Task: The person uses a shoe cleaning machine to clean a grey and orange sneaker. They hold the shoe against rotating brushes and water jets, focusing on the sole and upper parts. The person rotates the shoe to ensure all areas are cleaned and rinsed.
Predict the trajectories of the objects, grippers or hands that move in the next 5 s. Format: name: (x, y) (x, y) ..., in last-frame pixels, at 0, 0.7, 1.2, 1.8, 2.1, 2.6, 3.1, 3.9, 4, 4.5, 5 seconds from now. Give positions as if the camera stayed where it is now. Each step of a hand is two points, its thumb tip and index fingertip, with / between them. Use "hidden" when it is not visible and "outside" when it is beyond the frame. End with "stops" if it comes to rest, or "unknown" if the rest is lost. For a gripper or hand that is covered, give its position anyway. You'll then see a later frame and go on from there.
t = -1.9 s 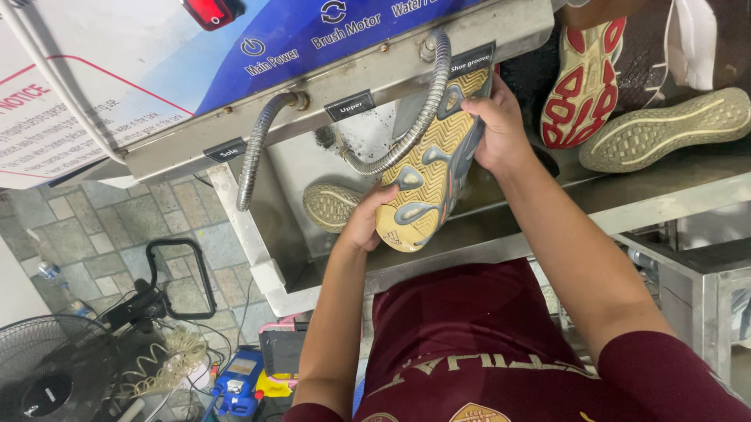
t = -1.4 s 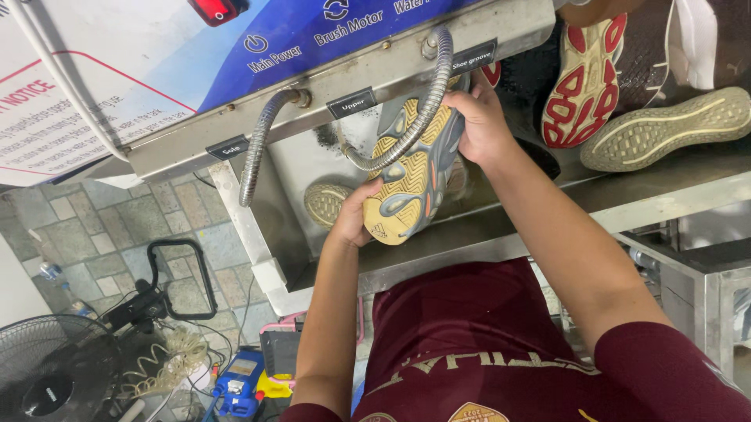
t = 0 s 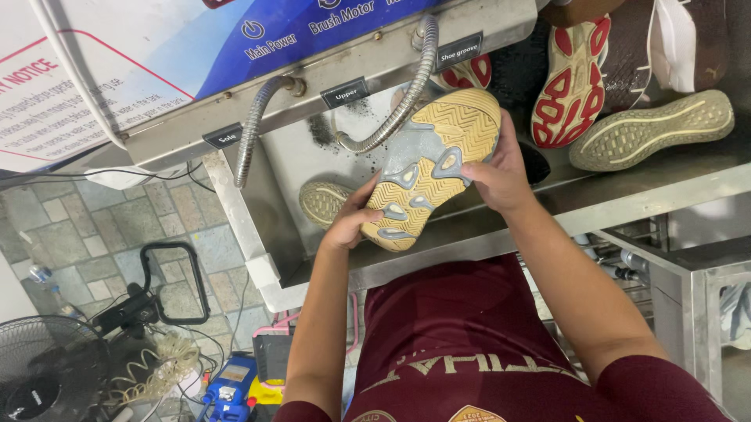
grey and orange sneaker: (429, 168) (444, 168) (421, 181) (446, 152) (452, 154) (442, 160) (435, 157) (391, 207) (367, 216) (284, 296) (379, 198)
left hand: (380, 217)/(385, 172) (406, 230)/(387, 161) (410, 225)/(384, 153) (471, 227)/(418, 163) (475, 227)/(425, 162) (425, 173)/(410, 149) (440, 186)/(413, 127) (370, 259)/(325, 229) (355, 259)/(317, 240) (296, 322)/(266, 311) (365, 243)/(363, 240)
right hand: (466, 167)/(479, 106) (483, 160)/(488, 101) (439, 201)/(441, 142) (441, 162)/(460, 72) (442, 147)/(443, 76) (463, 130)/(461, 101) (458, 207)/(464, 140) (411, 213)/(410, 180) (386, 235)/(388, 192) (368, 268)/(350, 238) (420, 224)/(404, 204)

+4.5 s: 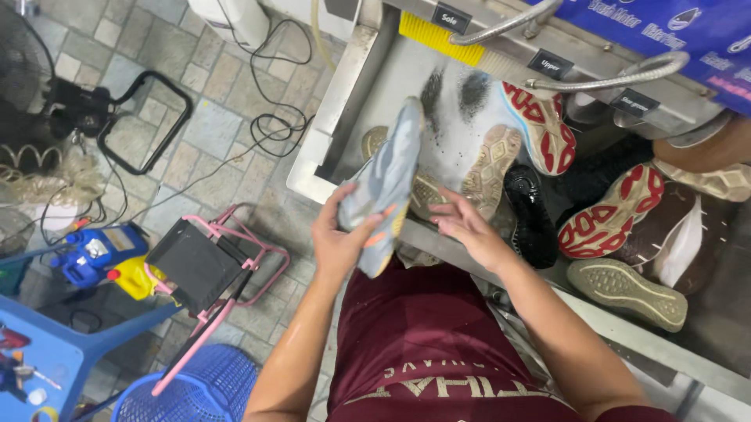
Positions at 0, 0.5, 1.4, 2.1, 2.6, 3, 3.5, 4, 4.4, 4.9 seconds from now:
grey and orange sneaker: (385, 188) (500, 179) (551, 115) (539, 127) (565, 117) (578, 91) (531, 125) (529, 144) (523, 145) (539, 132)
left hand: (379, 215)/(355, 187) (474, 202)/(463, 200) (517, 91)/(526, 82) (517, 119)/(522, 108) (529, 137)/(551, 97) (570, 109)/(577, 71) (532, 108)/(533, 105) (533, 90)/(541, 79) (522, 112)/(533, 89) (516, 95)/(525, 74)
right hand: (443, 225)/(441, 193) (508, 226)/(498, 203) (585, 101)/(576, 92) (571, 133)/(552, 120) (582, 139)/(577, 124) (546, 119)/(607, 78) (553, 114)/(568, 102) (566, 93)/(567, 91) (544, 115)/(576, 97) (585, 94)/(578, 81)

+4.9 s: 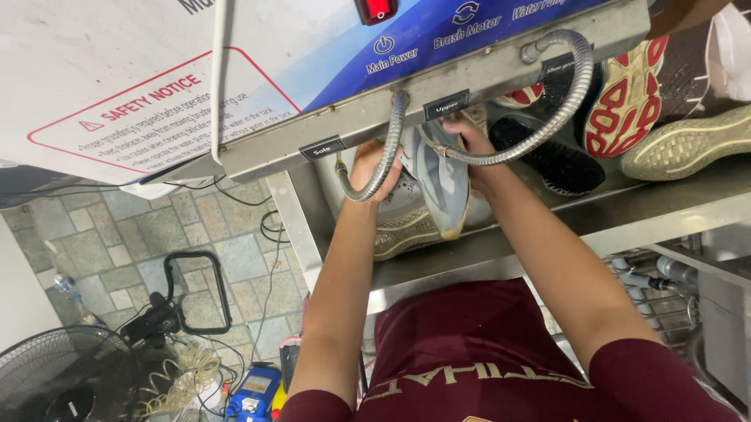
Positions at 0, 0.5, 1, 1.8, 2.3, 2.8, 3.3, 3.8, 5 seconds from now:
grey and orange sneaker: (439, 170) (433, 160) (426, 183) (455, 173) (420, 162) (437, 186) (413, 163) (419, 166) (366, 252)
left hand: (398, 153)/(390, 132) (379, 145)/(375, 134) (403, 147)/(409, 142) (374, 136)/(400, 124) (361, 94)/(396, 78) (377, 124)/(422, 103) (369, 118)/(421, 93) (381, 106)/(427, 88) (369, 263)/(332, 223)
right hand: (445, 127)/(435, 106) (443, 136)/(437, 119) (457, 183)/(458, 142) (493, 208)/(513, 161) (432, 189)/(443, 166) (464, 255)/(489, 238) (406, 213)/(421, 181) (415, 233)/(432, 218) (649, 115)/(645, 113)

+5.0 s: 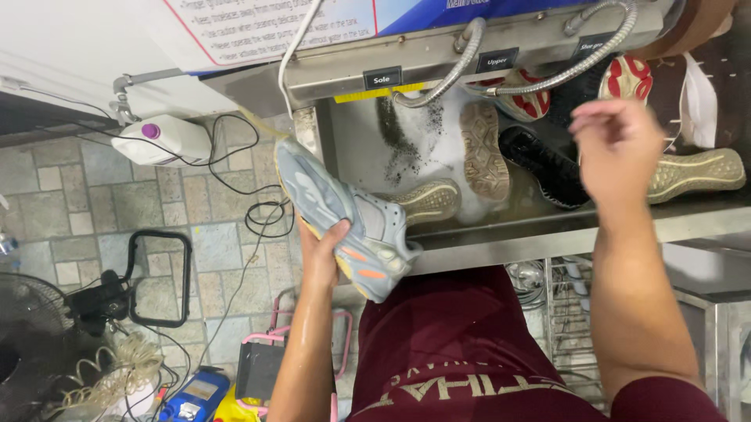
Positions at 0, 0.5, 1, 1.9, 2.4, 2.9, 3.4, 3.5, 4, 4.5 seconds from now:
grey and orange sneaker: (343, 219) (302, 283) (316, 306) (288, 308) (302, 266) (293, 262) (297, 268) (300, 269) (303, 268) (307, 258)
small white sponge block: (318, 222) (318, 222) (318, 222) (301, 259) (419, 176) (363, 186) (353, 218) (371, 256) (365, 267) (400, 182)
left hand: (345, 226)/(315, 191) (315, 289)/(242, 262) (327, 309)/(256, 308) (294, 310)/(240, 294) (310, 271)/(273, 241) (312, 307)/(272, 312) (241, 292)/(222, 284) (238, 265)/(220, 257) (277, 237)/(245, 262) (292, 232)/(276, 230)
right hand: (587, 115)/(583, 111) outside outside (312, 266)/(296, 239) (420, 178)/(419, 163) (363, 170)/(365, 175) (361, 212)/(357, 211) (380, 251)/(377, 251) (376, 269)/(369, 262) (401, 179)/(411, 162)

